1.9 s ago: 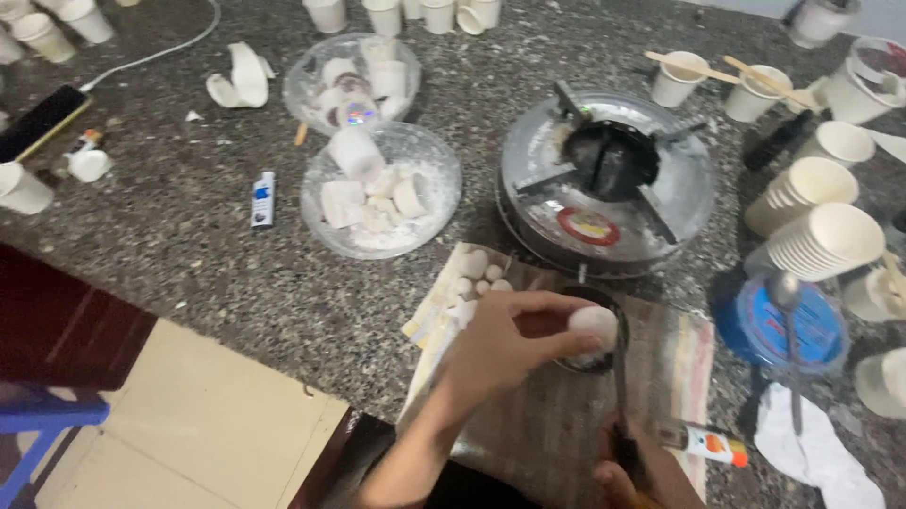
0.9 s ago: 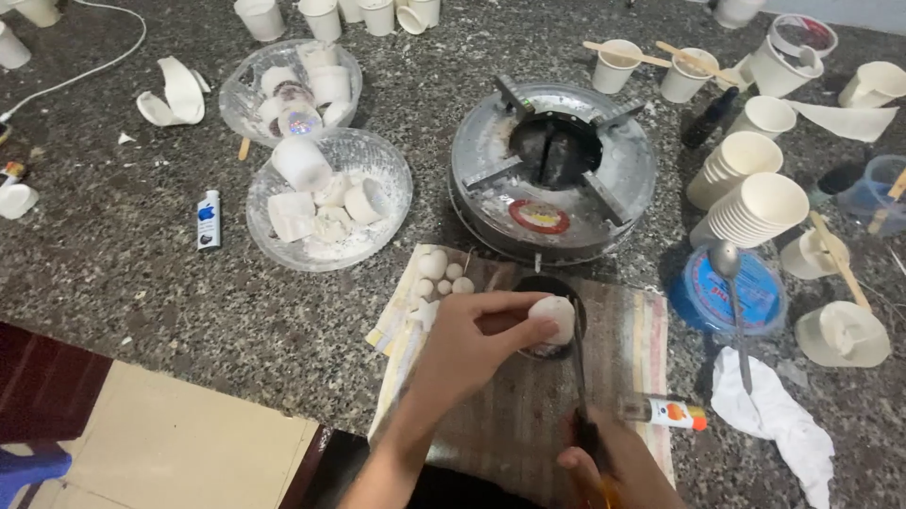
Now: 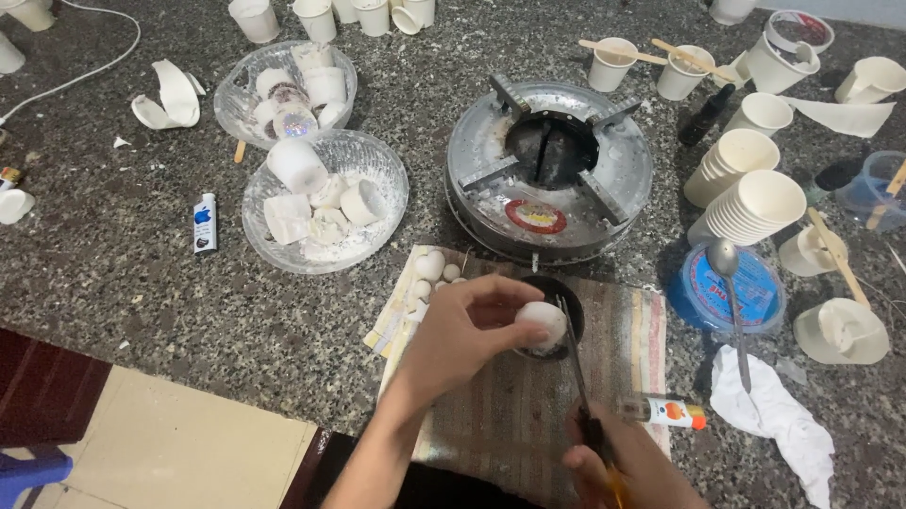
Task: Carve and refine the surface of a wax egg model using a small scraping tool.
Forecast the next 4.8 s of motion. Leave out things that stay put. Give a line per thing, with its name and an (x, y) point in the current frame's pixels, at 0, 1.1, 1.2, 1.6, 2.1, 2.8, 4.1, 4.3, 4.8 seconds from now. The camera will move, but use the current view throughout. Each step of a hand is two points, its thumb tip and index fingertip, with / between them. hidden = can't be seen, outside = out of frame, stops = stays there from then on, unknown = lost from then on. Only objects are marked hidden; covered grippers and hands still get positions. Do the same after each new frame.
white wax egg model: (541, 324) (530, 322) (531, 325) (531, 319) (538, 317) (524, 308) (525, 328) (523, 328) (532, 297)
left hand: (547, 337)/(544, 303) (534, 328)/(540, 299) (537, 335)/(537, 293) (535, 326)/(535, 297) (538, 321)/(539, 295) (529, 312)/(531, 283) (530, 335)/(510, 280) (531, 331)/(509, 283) (534, 316)/(539, 256)
right hand: (577, 457)/(575, 455) (575, 458)/(568, 452) (572, 458)/(564, 439) (553, 425)/(570, 451) (567, 453)/(567, 453) (549, 445)/(560, 459) (569, 453)/(579, 458) (560, 448)/(588, 451) (585, 425)/(583, 452)

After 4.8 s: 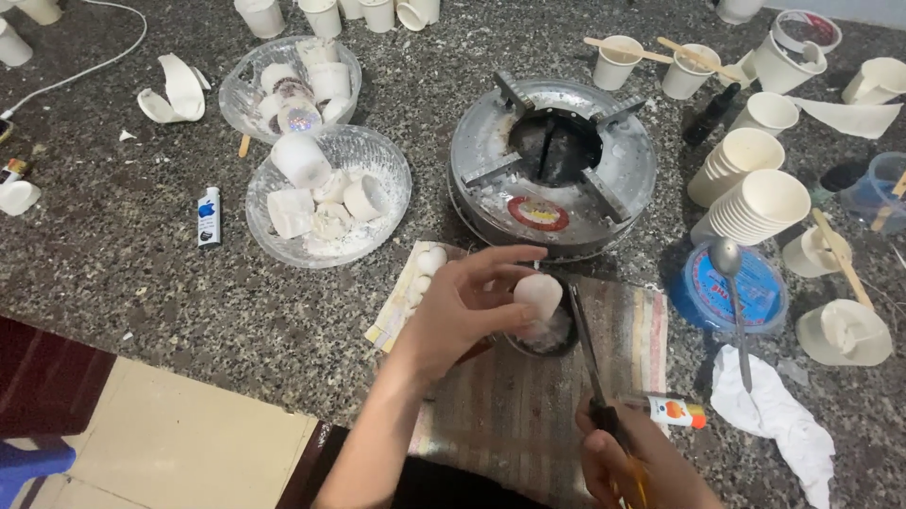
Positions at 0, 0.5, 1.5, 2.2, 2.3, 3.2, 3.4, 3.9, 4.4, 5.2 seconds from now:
white wax egg model: (538, 297) (541, 306) (536, 314) (534, 319) (532, 320) (539, 315) (545, 320) (550, 319) stops
scissors with black and orange handles: (600, 403) (593, 409) (583, 410) (585, 415) (585, 410) (584, 410) (585, 410) (587, 412) (579, 407) (574, 416)
left hand: (539, 316)/(545, 255) (552, 337)/(540, 279) (541, 335)/(543, 296) (528, 326)/(548, 305) (529, 325)/(546, 304) (548, 337)/(543, 292) (553, 346)/(548, 298) (556, 343)/(553, 294) (537, 321)/(544, 288) (552, 337)/(550, 289)
right hand: (588, 426)/(586, 452) (599, 456)/(571, 451) (559, 429)/(578, 458) (560, 447)/(579, 443) (563, 438)/(584, 447) (562, 438)/(574, 453) (563, 429)/(571, 464) (558, 447)/(572, 432) (552, 447)/(570, 442) (557, 442)/(560, 451)

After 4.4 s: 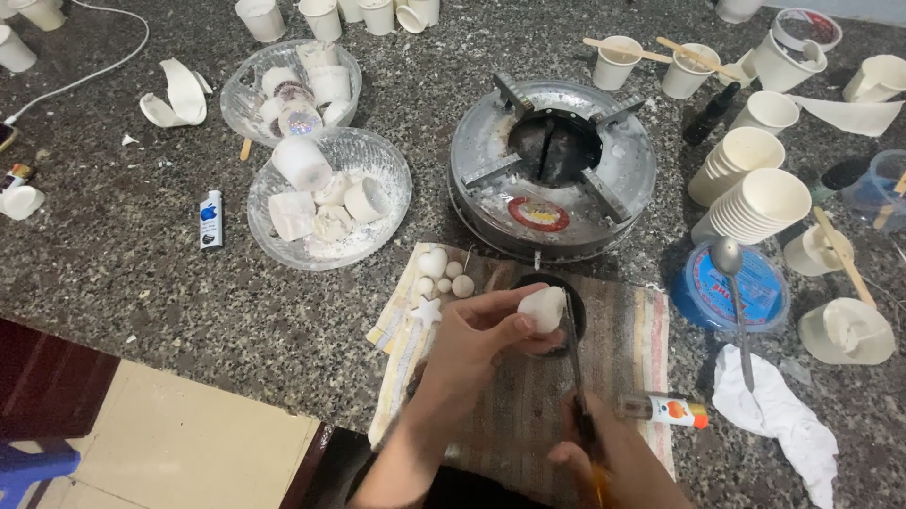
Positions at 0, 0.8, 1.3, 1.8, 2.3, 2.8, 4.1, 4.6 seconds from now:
left hand: (537, 321)/(543, 288) (552, 337)/(550, 289) (541, 341)/(546, 299) (541, 331)/(546, 292) (539, 338)/(540, 301) (540, 328)/(541, 290) (542, 332)/(541, 289) (545, 322)/(552, 295)
right hand: (553, 447)/(572, 442) (558, 442)/(561, 451) (560, 455)/(564, 445) (561, 442)/(565, 455) (571, 459)/(576, 452) (574, 449)/(567, 456) (573, 466)/(571, 436) (574, 452)/(578, 451)

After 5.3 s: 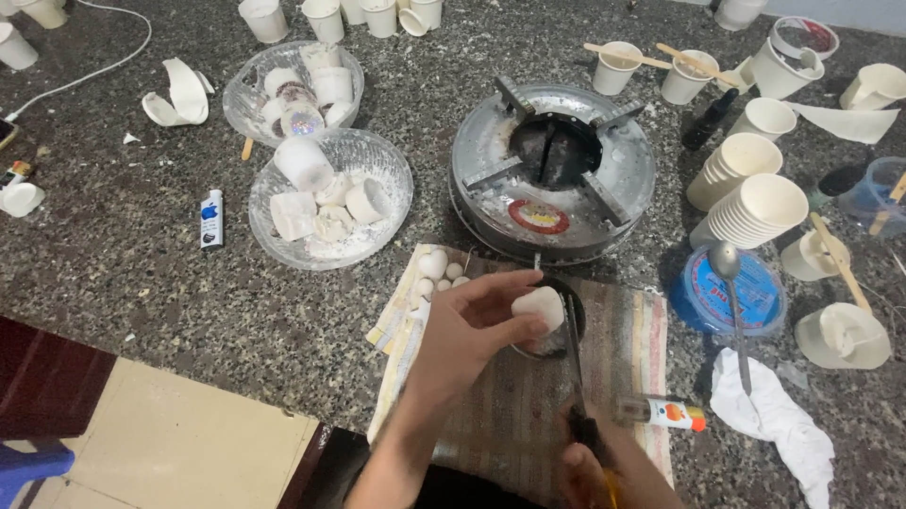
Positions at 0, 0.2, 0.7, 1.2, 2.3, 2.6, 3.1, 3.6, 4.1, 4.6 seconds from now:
left hand: (543, 325)/(540, 276) (547, 331)/(540, 292) (548, 324)/(549, 294) (540, 326)/(543, 294) (547, 317)/(545, 289) (550, 315)/(544, 264) (543, 308)/(550, 274) (541, 309)/(552, 279) (549, 329)/(540, 268) (545, 326)/(533, 264)
right hand: (575, 454)/(561, 463) (573, 454)/(555, 455) (562, 457)/(556, 446) (553, 441)/(558, 453) (563, 446)/(552, 452) (554, 419)/(552, 445) (555, 437)/(561, 453) (560, 451)/(565, 441) (565, 426)/(555, 444) (561, 428)/(554, 444)

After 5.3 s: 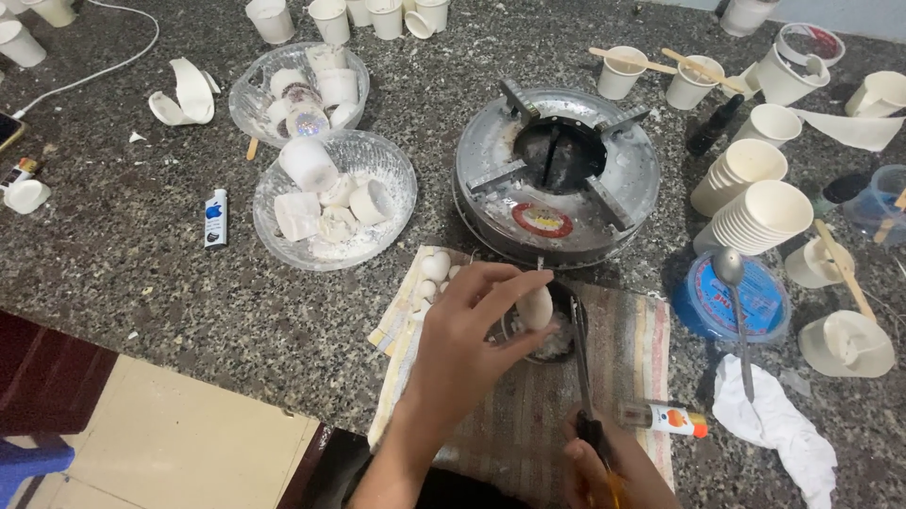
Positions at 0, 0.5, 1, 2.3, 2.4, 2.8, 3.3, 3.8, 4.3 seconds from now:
white wax egg model: (534, 305) (536, 306) (534, 305) (550, 308) (552, 308) (551, 306) (551, 313) stops
scissors with black and orange handles: (587, 417) (586, 417) (589, 418) (581, 413) (580, 412) (573, 417) (570, 421) stops
left hand: (550, 325)/(546, 278) (569, 339)/(538, 283) (563, 338)/(530, 286) (554, 322)/(548, 284) (558, 323)/(551, 286) stops
right hand: (564, 437)/(565, 457) (564, 439)/(565, 457) (582, 454)/(567, 454) (534, 452)/(574, 437) (532, 437)/(568, 433) (544, 430)/(544, 440) (540, 439)/(545, 436) (543, 453)/(545, 445) (561, 431)/(536, 437)

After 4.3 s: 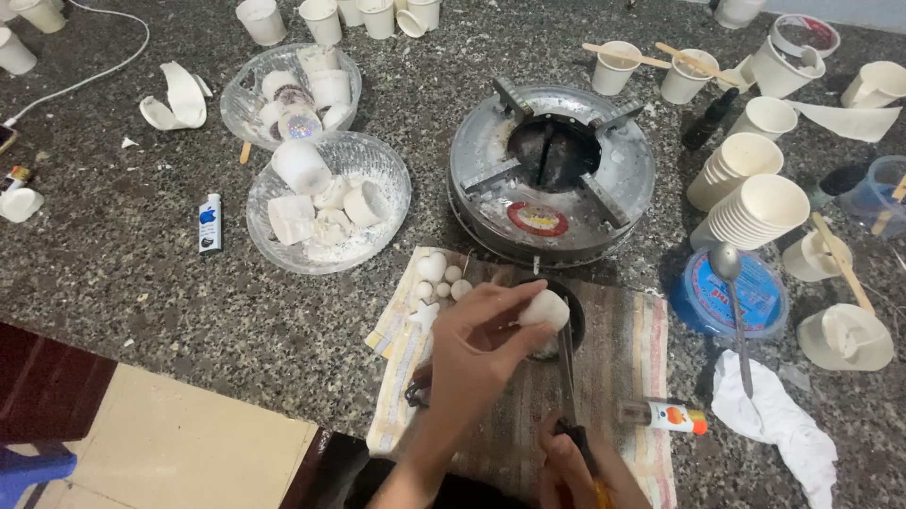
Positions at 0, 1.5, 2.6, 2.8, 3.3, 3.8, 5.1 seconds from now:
white wax egg model: (545, 312) (543, 322) (548, 326) (543, 327) (536, 320) stops
left hand: (554, 328)/(543, 284) (537, 328)/(553, 303) (566, 359)/(543, 297) (565, 366)/(535, 305) (556, 352)/(517, 281) (516, 312)/(525, 324) (546, 345)/(523, 310)
right hand: (558, 429)/(534, 436) (576, 462)/(559, 479) (577, 448)/(554, 473) (571, 471)/(552, 465) (542, 460)/(556, 442) (542, 462)/(553, 453) (546, 465)/(584, 387)

